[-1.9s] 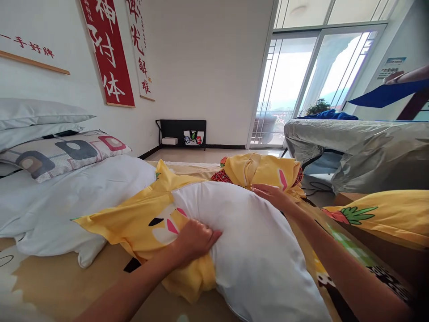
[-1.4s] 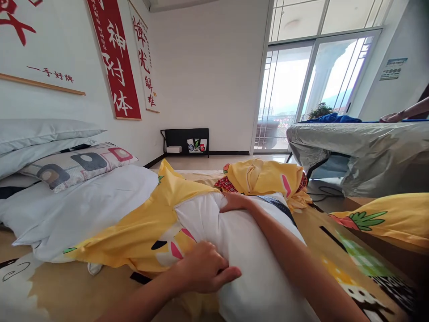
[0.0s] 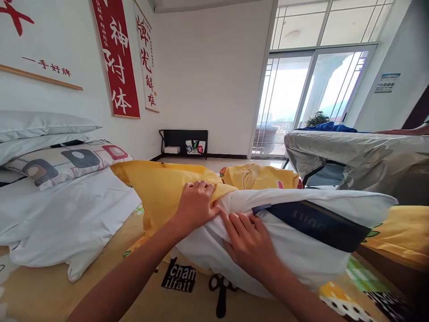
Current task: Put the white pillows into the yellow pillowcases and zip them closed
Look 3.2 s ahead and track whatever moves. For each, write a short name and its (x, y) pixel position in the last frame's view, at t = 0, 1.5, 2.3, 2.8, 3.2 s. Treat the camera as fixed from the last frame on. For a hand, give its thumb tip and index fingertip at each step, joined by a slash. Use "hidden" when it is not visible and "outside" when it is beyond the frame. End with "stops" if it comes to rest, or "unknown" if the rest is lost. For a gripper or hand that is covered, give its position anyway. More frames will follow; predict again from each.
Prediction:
white pillow with dark label: (278, 237) (272, 231) (272, 226) (266, 223) (254, 228)
yellow pillowcase with carrot print: (168, 197) (177, 195) (175, 195) (173, 191) (167, 212)
left hand: (216, 202)/(215, 189) (235, 200)/(235, 196) (196, 214)/(201, 215) (192, 207)/(194, 211) (198, 222)/(195, 223)
right hand: (226, 231)/(220, 214) (230, 211)/(231, 203) (210, 268)/(206, 257) (207, 246)/(200, 248) (205, 251)/(202, 258)

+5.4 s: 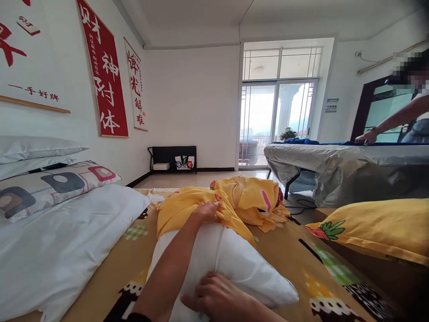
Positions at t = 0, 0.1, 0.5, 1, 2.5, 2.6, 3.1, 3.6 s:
white pillow with dark label: (214, 264) (216, 263) (210, 273) outside stops
yellow pillowcase with carrot print: hidden (192, 209) (196, 208) (200, 225) (201, 249) stops
right hand: (195, 321)/(183, 305) (213, 303)/(201, 295) (232, 226)/(226, 213) (264, 237)/(256, 240) (286, 263)/(281, 264) (286, 265)/(281, 267) (287, 271)/(279, 271) (281, 273)/(276, 273)

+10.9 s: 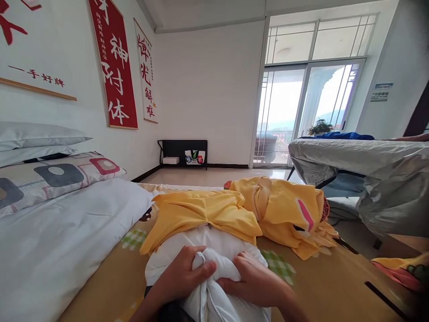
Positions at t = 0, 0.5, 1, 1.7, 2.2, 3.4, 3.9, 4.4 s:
left hand: (213, 264)/(208, 257) (205, 243)/(200, 246) unknown
right hand: (218, 279)/(234, 281) (206, 318)/(203, 292) (185, 296)/(181, 276) (196, 297)/(188, 285) (187, 317)/(187, 261) (209, 280)/(197, 247) (236, 245)/(225, 228) (223, 256)/(203, 240)

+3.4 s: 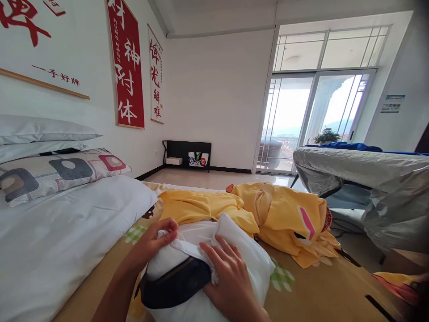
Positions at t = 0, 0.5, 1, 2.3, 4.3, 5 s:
white pillow with dark label: (208, 267) (217, 265) (217, 264) (216, 271) (213, 276) (205, 288)
yellow pillowcase with carrot print: (201, 207) (201, 207) (201, 207) (201, 207) (199, 215) (174, 215)
loose yellow thread: hidden hidden hidden (146, 240) (116, 280) (116, 280)
left hand: (179, 232)/(174, 238) (175, 226)/(170, 234) (196, 233)/(199, 230) (150, 215)/(140, 230) (177, 229)/(182, 222) (172, 224)/(173, 221)
right hand: (209, 278)/(198, 246) (237, 247)/(227, 230) (224, 256)/(206, 238) (224, 266)/(207, 233) (214, 303)/(179, 282) (199, 264)/(182, 255)

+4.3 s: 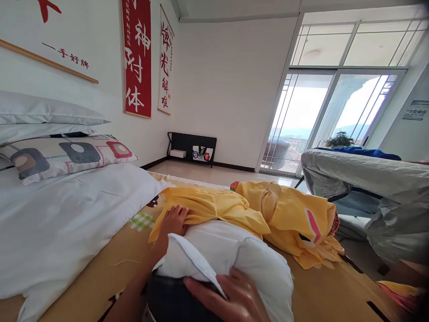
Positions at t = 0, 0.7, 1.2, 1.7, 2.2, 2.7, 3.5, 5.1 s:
white pillow with dark label: (221, 268) (210, 278) (222, 251) (238, 247) (230, 260) (236, 269) (234, 252) (235, 264)
yellow pillowcase with carrot print: (208, 208) (184, 206) (187, 201) (195, 197) (193, 204) (191, 204) (193, 204) (191, 210)
left hand: (182, 220)/(187, 213) (178, 214)/(180, 212) (178, 214)/(180, 207) (185, 224)/(188, 217) (184, 226)/(191, 222) (184, 223)/(188, 220) (187, 226)/(195, 224) (201, 226)/(196, 235)
right hand: (221, 293)/(188, 270) (204, 255)/(187, 244) (227, 223)/(218, 213) (253, 220)/(248, 216) (231, 230)/(226, 219) (207, 278)/(201, 238) (189, 246)/(190, 229) (216, 311)/(198, 283)

